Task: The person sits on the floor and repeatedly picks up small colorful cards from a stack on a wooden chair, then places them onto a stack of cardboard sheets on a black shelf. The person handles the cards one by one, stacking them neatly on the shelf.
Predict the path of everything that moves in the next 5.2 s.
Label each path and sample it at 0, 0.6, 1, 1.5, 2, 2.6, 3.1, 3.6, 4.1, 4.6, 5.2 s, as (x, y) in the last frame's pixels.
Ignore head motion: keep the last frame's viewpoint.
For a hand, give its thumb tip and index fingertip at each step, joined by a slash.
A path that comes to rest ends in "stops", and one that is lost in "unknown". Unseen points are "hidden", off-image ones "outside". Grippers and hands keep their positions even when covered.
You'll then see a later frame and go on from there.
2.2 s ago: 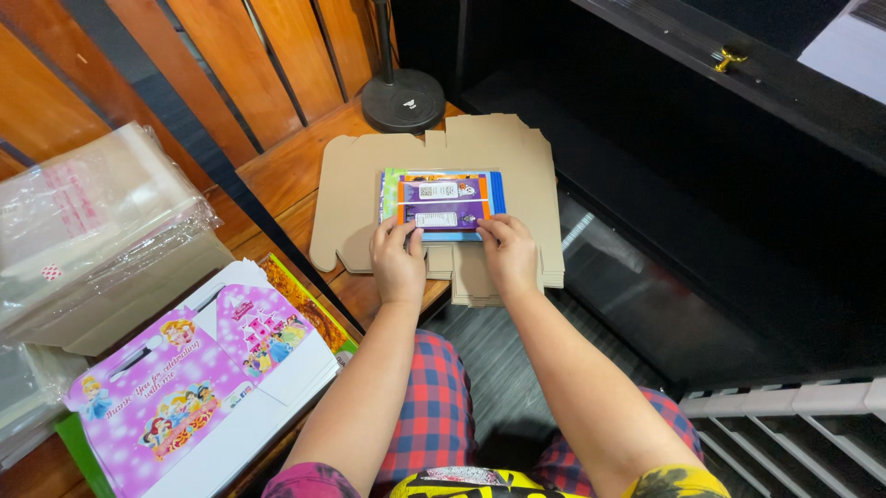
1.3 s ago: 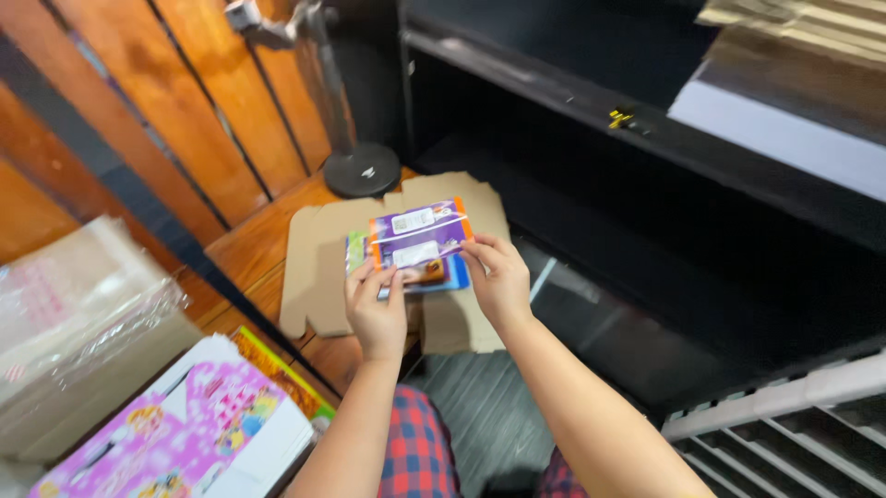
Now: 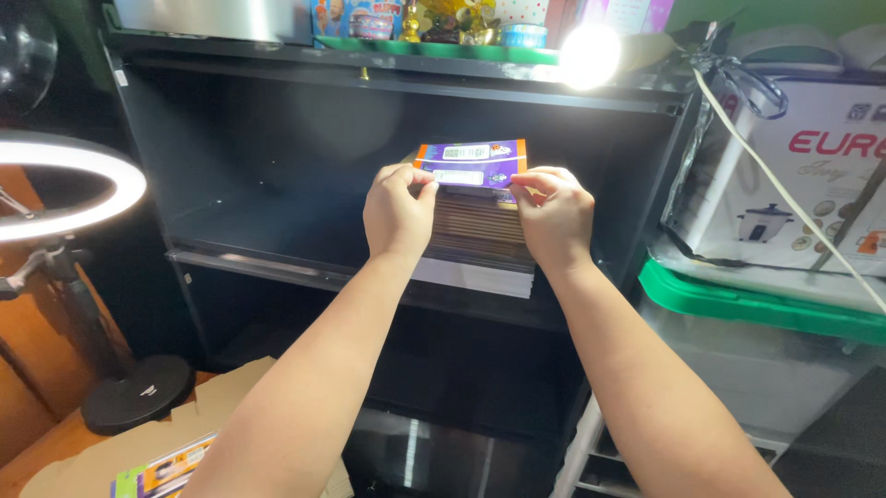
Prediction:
purple packet with orange ends and white labels: (471, 163) (478, 179) (478, 184) (477, 183) (475, 192) stops
left hand: (435, 190)/(431, 185) (437, 186)/(437, 188) (439, 188)/(442, 193) (441, 191)/(443, 199) (396, 222)/(382, 202) (203, 459)/(188, 448) outside outside outside outside outside
right hand: (513, 188)/(513, 177) (517, 193)/(517, 186) (520, 196)/(518, 189) (518, 199)/(517, 196) (512, 201)/(510, 186) (346, 380)/(337, 378) (295, 463)/(289, 449) (255, 491)/(248, 463) (260, 488)/(255, 469) (257, 489)/(258, 474) (256, 480)/(256, 475)

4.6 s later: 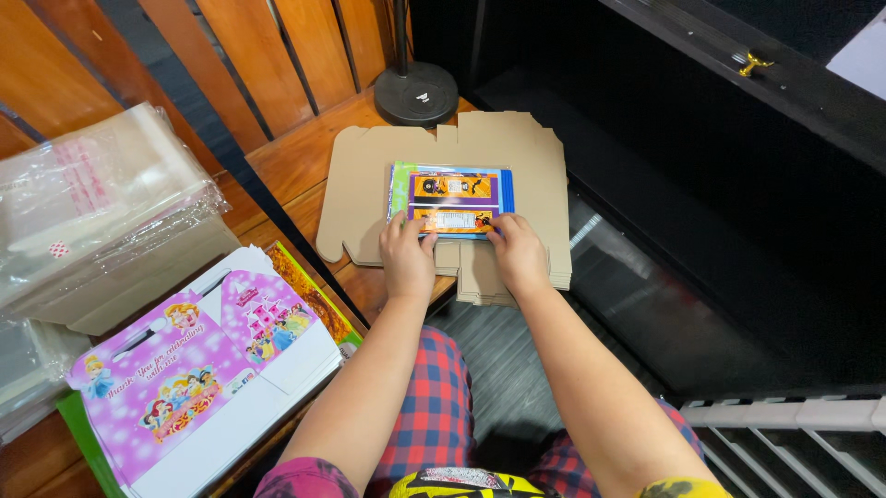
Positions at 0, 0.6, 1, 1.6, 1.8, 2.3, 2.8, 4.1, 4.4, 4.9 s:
yellow-orange packet with purple ends and white labels: (454, 202) (452, 202) (455, 201) (506, 167) (592, 117) outside outside outside outside outside
left hand: (434, 235)/(421, 222) (429, 227)/(421, 228) (427, 224)/(420, 225) (463, 199)/(455, 195) (520, 164)/(509, 160) outside outside outside outside outside
right hand: (488, 234)/(491, 222) (490, 228)/(492, 223) (492, 225)/(493, 220) (547, 195)/(548, 190) (636, 158)/(639, 150) outside outside outside outside outside

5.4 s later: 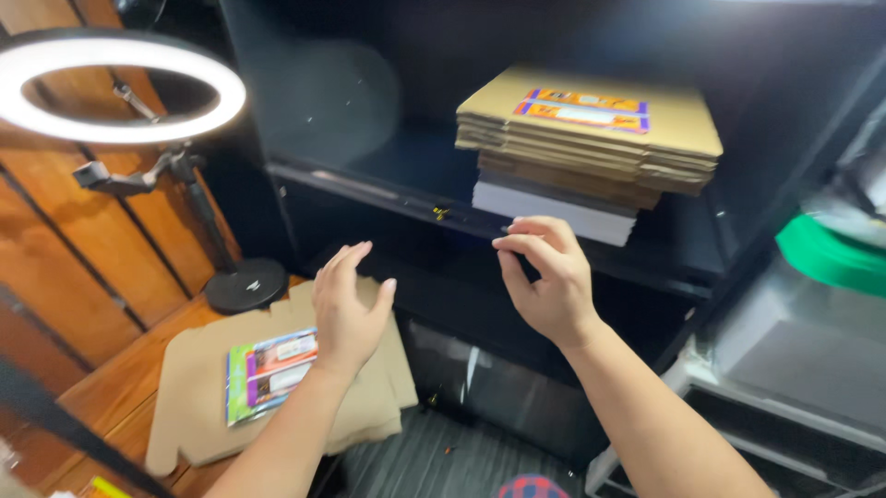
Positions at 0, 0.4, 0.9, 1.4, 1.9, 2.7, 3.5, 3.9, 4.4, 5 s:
red-orange and black packet with violet ends and white labels: (288, 371) (288, 371) (288, 371) (288, 371) (288, 371) (266, 366) (271, 364) (266, 364) (292, 271) (525, 89)
left hand: (391, 282)/(367, 245) (276, 390)/(258, 372) (270, 404)/(259, 388) (281, 401)/(272, 387) (278, 400)/(273, 393) (275, 399)/(270, 392) (275, 395)/(270, 389) (269, 392)/(264, 387) (286, 318)/(280, 310) (472, 136)/(468, 125)
right hand: (502, 248)/(495, 243) (410, 310)/(405, 308) (350, 362)/(345, 353) (336, 383)/(332, 362) (334, 380)/(332, 369) (334, 377)/(332, 370) (334, 373)/(330, 364) (332, 368)/(328, 361) (375, 289)/(371, 280) (590, 133)/(594, 120)

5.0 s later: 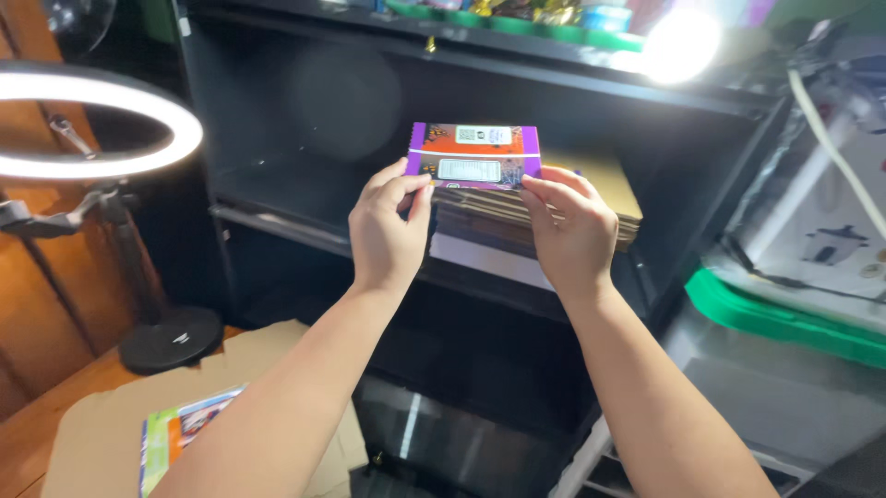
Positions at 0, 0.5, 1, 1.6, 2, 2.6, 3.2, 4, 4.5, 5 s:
red-orange and black packet with violet ends and white labels: (473, 155) (535, 147) (538, 164) (536, 167) (534, 166) (539, 174) stops
left hand: (427, 188)/(424, 179) (489, 159)/(490, 158) (496, 170)/(495, 170) (494, 168)/(494, 177) (498, 180)/(498, 172) (384, 285)/(377, 263) (223, 452)/(213, 442) (216, 469)/(211, 451) (220, 466)/(212, 460) (221, 457)/(209, 457)
right hand: (524, 191)/(526, 181) (576, 177)/(577, 167) (577, 185)/(574, 178) (572, 188)/(570, 183) (572, 193)/(569, 189) (485, 258)/(480, 244) (336, 381)/(336, 380) (290, 433)/(286, 411) (286, 433)/(283, 425) (283, 427)/(281, 427)

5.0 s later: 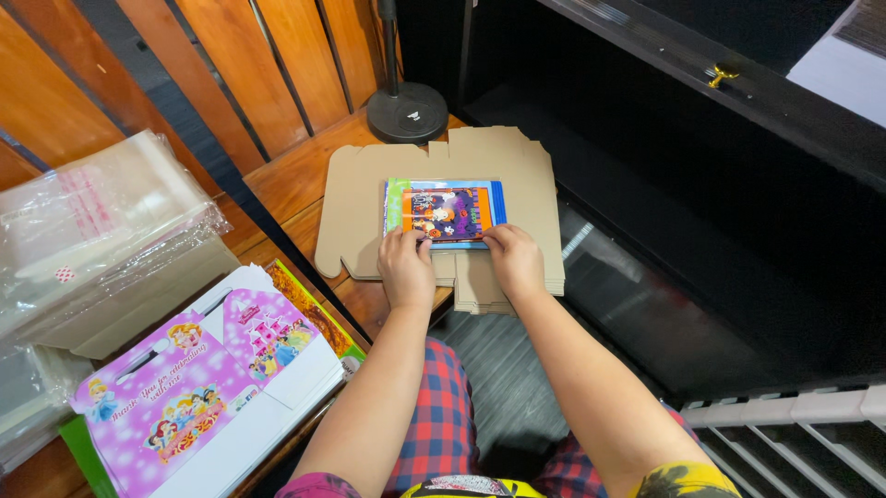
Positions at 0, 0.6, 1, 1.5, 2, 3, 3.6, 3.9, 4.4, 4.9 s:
purple Halloween cartoon packet with orange ends: (446, 214) (445, 211) (445, 213) (464, 192) (818, 26) outside outside outside outside outside
left hand: (429, 241)/(420, 237) (428, 240)/(422, 237) (426, 241)/(420, 237) (436, 223)/(434, 220) (634, 107)/(633, 96) outside outside outside outside outside
right hand: (484, 237)/(482, 236) (485, 234)/(483, 228) (486, 234)/(483, 230) (505, 221)/(503, 216) (822, 127)/(841, 117) outside outside outside outside outside

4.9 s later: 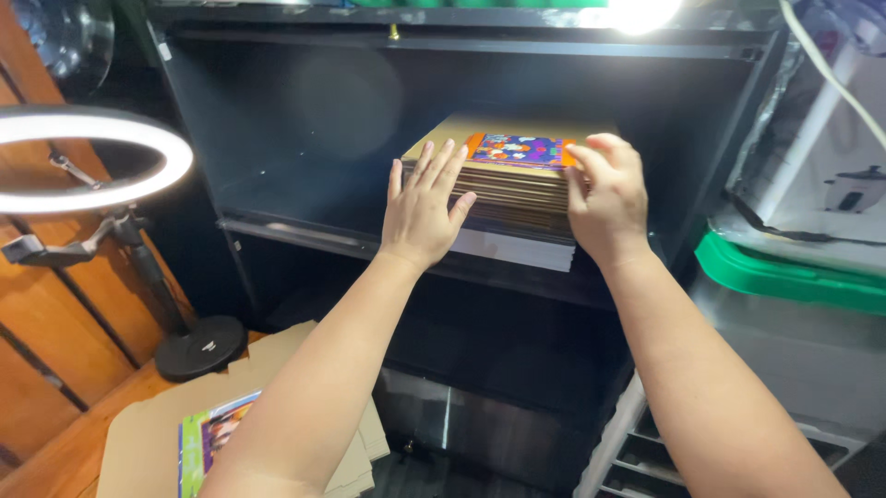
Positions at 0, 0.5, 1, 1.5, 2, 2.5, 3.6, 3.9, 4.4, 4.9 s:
orange Halloween cartoon packet with purple ends: (234, 427) (234, 427) (234, 427) (234, 427) (234, 427) (234, 427) (218, 430) (215, 429) (201, 435) (205, 408)
left hand: (474, 193)/(465, 150) (288, 354)/(278, 343) (250, 463)/(238, 453) (245, 470)/(238, 452) (258, 469)/(248, 458) (256, 469)/(250, 459) (239, 458)/(238, 452) (236, 456)/(233, 455) (228, 460)/(223, 458) (238, 443)/(231, 437)
right hand: (572, 168)/(572, 150) (455, 282)/(449, 269) (349, 383)/(342, 378) (307, 439)/(299, 427) (311, 444)/(305, 423) (308, 439)/(305, 427) (308, 426)/(304, 421) (309, 424)/(305, 413) (298, 421)/(293, 413) (309, 396)/(306, 389)

